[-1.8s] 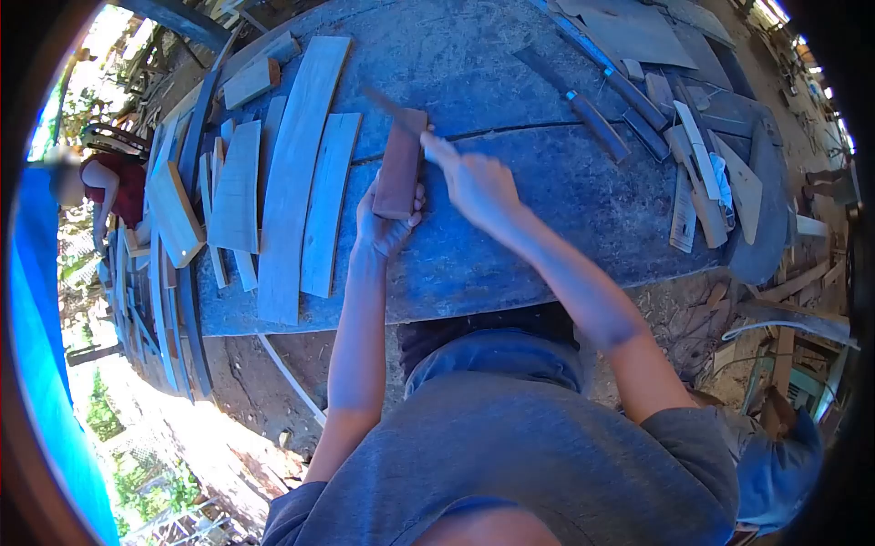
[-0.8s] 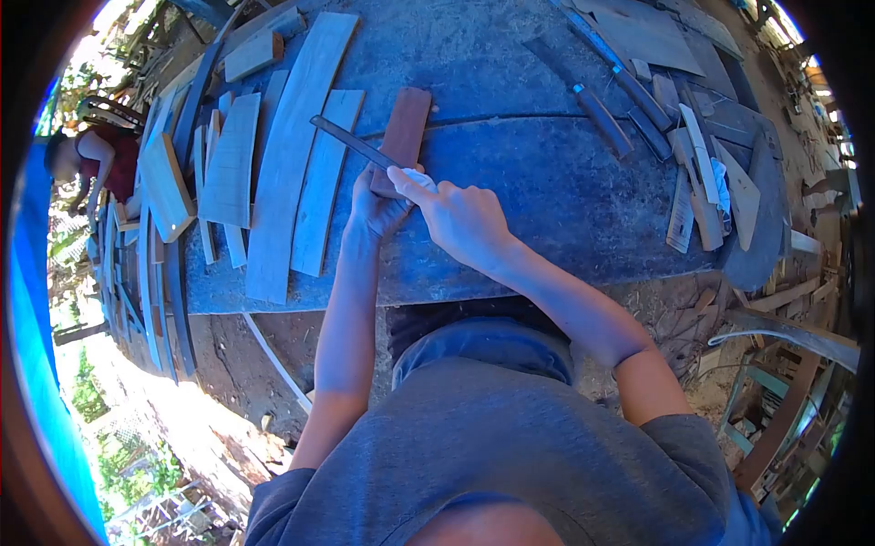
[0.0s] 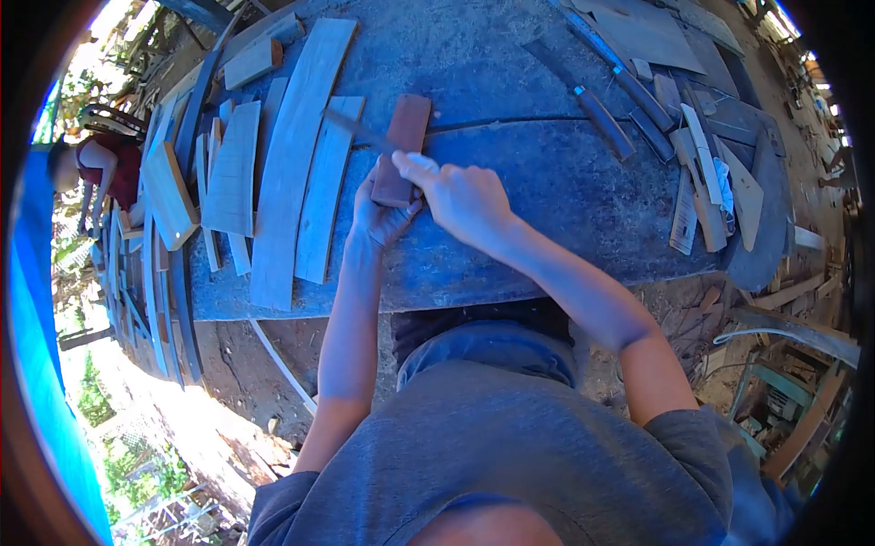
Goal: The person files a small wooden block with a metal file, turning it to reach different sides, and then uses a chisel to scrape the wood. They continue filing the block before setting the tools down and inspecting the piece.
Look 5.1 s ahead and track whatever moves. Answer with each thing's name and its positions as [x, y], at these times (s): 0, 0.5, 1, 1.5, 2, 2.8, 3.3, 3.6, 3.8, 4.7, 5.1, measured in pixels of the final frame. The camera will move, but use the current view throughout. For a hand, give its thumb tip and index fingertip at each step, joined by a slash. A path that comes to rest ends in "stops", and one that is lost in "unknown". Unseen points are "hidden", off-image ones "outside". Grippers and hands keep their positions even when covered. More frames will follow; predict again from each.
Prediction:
metal file with white-wrapped handle: [375, 141] [376, 141] [387, 123] [399, 100] [408, 86] [410, 81] [397, 91] [396, 79] [376, 132] [368, 142] [403, 82]
right hand: [433, 176]/[410, 152] [435, 184]/[411, 161] [433, 163]/[414, 135] [443, 149]/[424, 120] [446, 133]/[430, 103] [450, 125]/[434, 100] [438, 133]/[420, 110] [434, 117]/[417, 100] [434, 170]/[411, 149] [438, 189]/[413, 167] [446, 113]/[429, 96]

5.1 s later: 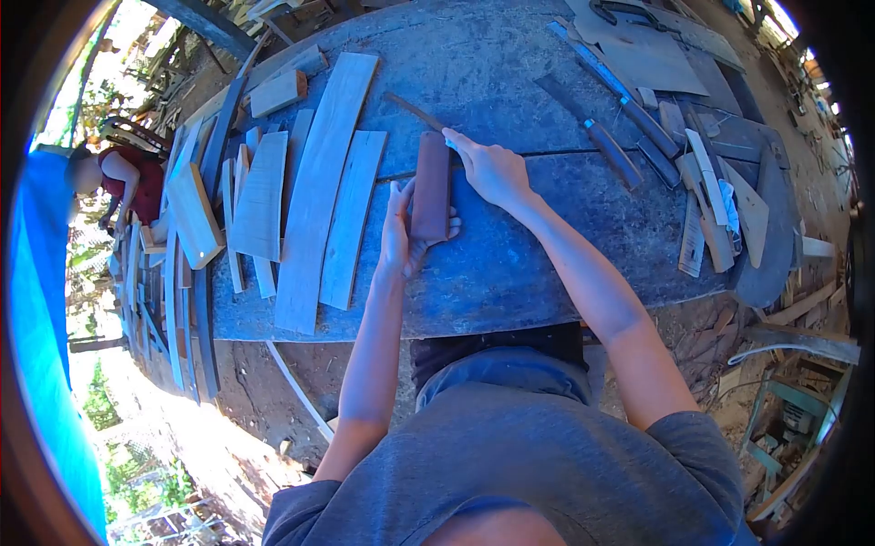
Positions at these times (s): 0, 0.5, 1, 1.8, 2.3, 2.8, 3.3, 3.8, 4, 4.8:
small reddish-brown wooden block: [432, 186] [428, 185] [416, 180] [416, 183] [416, 179] [413, 175] [414, 172] [415, 170] [418, 178] [415, 183]
metal file with white-wrapped handle: [424, 119] [420, 143] [395, 151] [397, 116] [396, 130] [389, 154] [386, 164] [387, 163] [415, 108] [405, 112]
right hand: [464, 149]/[449, 133] [474, 200]/[455, 172] [451, 193]/[428, 162] [440, 170]/[423, 139] [441, 180]/[422, 151] [440, 197]/[422, 169] [450, 208]/[428, 178] [447, 222]/[427, 194] [448, 149]/[434, 123] [441, 162]/[424, 133]

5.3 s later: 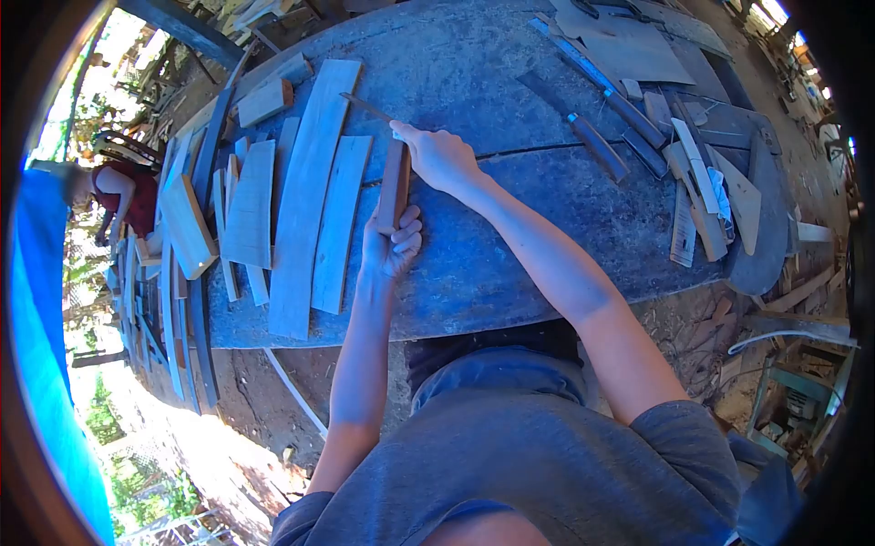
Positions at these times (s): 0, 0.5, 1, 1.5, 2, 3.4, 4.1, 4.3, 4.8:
small reddish-brown wooden block: [394, 186] [390, 191] [396, 185] [396, 180] [401, 186] [403, 170] [403, 176] stops
metal file with white-wrapped handle: [376, 113] [389, 143] [395, 152] [362, 202] [394, 125] [367, 171] [384, 136] [375, 149] [376, 131]
left hand: [376, 195]/[400, 196] [371, 207]/[398, 200] [377, 201]/[407, 197] [375, 205]/[403, 195] [383, 199]/[413, 194] [390, 199]/[407, 194] [387, 195]/[406, 179] [389, 196]/[410, 192] [387, 197]/[407, 193]
right hand: [411, 142]/[396, 122] [428, 171]/[413, 148] [441, 190]/[418, 167] [426, 243]/[402, 223] [437, 152]/[422, 132] [429, 221]/[407, 194] [435, 179]/[415, 155] [430, 199]/[407, 175] [418, 177]/[397, 149]

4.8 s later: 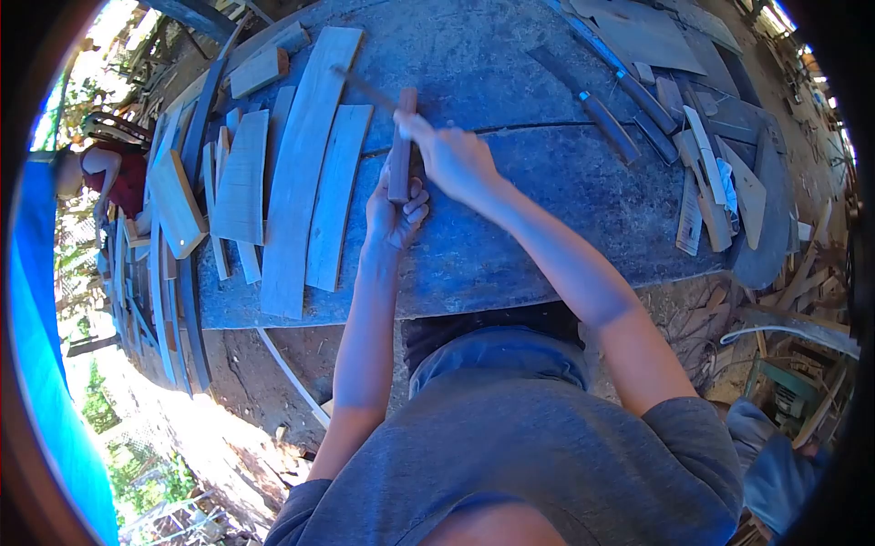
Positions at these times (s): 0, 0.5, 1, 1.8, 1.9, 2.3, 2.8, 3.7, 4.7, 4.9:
metal file with white-wrapped handle: [379, 98] [379, 86] [383, 77] [388, 74] [394, 72] [391, 84] [405, 104] [379, 151] [400, 92] [372, 135]
left hand: [388, 168]/[410, 164] [389, 167]/[409, 160] [386, 165]/[408, 161] [389, 170]/[407, 158] [384, 169]/[406, 155] [394, 151]/[419, 158] [386, 170]/[423, 159] stops
right hand: [422, 148]/[401, 118] [427, 132]/[407, 103] [424, 117]/[405, 91] [429, 118]/[414, 95] [430, 103]/[419, 84] [434, 122]/[419, 102] [447, 136]/[433, 115] [438, 194]/[413, 168] [445, 140]/[424, 121] [430, 175]/[404, 155]

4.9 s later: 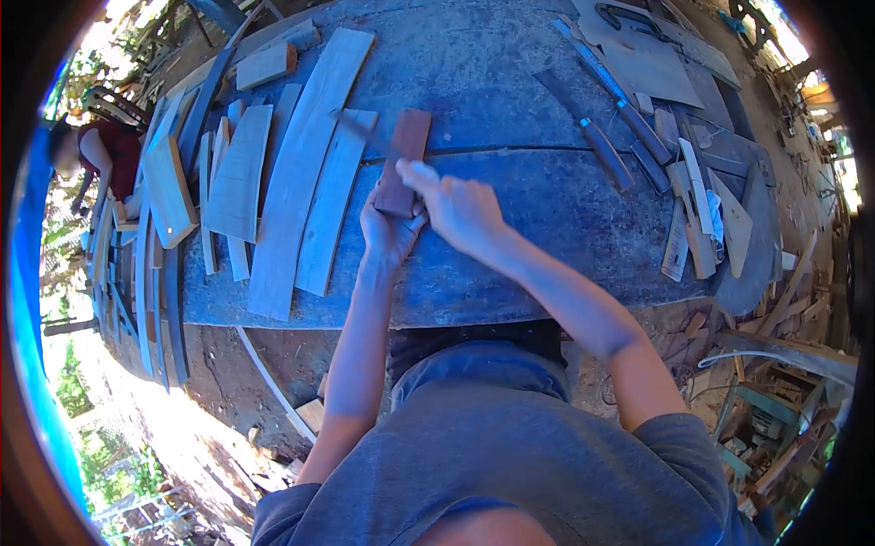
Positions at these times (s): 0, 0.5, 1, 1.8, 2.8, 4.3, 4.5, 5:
small reddish-brown wooden block: [403, 157] [402, 157] [404, 165] [413, 153] [408, 152] [426, 194] [419, 179] [419, 179]
metal file with white-wrapped handle: [377, 142] [377, 146] [414, 102] [393, 128] [362, 172] [430, 85] [424, 105] [407, 134]
left hand: [382, 182]/[408, 168] [381, 182]/[406, 170] [384, 180]/[412, 171] [391, 179]/[411, 168] [391, 191]/[408, 179] [409, 185]/[435, 205] [413, 169]/[424, 159] [425, 183]/[418, 152]
right hand: [431, 188]/[407, 166] [432, 187]/[412, 165] [450, 151]/[435, 127] [445, 186]/[428, 156] [433, 221]/[409, 194] [444, 124]/[441, 132] [462, 146]/[461, 121] [455, 180]/[442, 149]

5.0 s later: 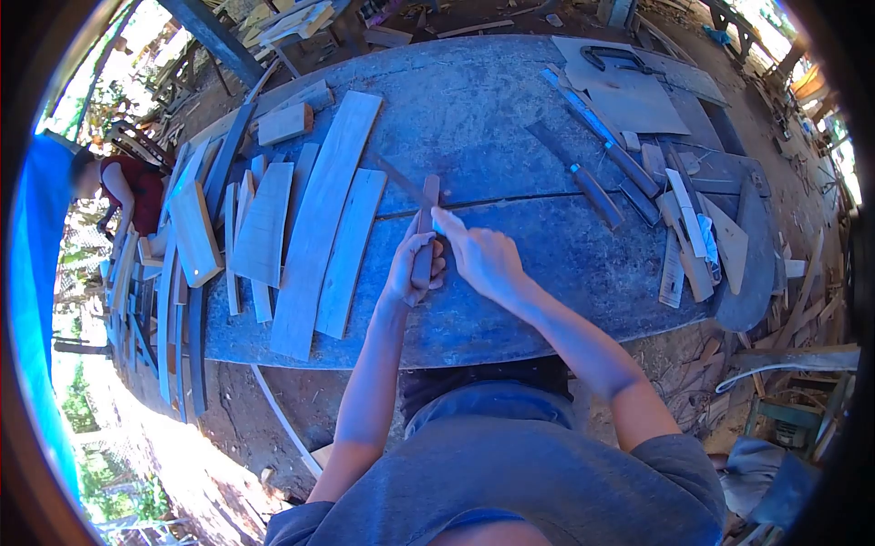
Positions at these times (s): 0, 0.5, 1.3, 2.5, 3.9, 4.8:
metal file with white-wrapped handle: [413, 192] [406, 182] [416, 170] [414, 160] [412, 162] [408, 194]
right hand: [457, 232]/[445, 205] [448, 227]/[436, 198] [451, 218]/[438, 190] [447, 208]/[436, 179] [447, 211]/[435, 180] [452, 249]/[435, 221]

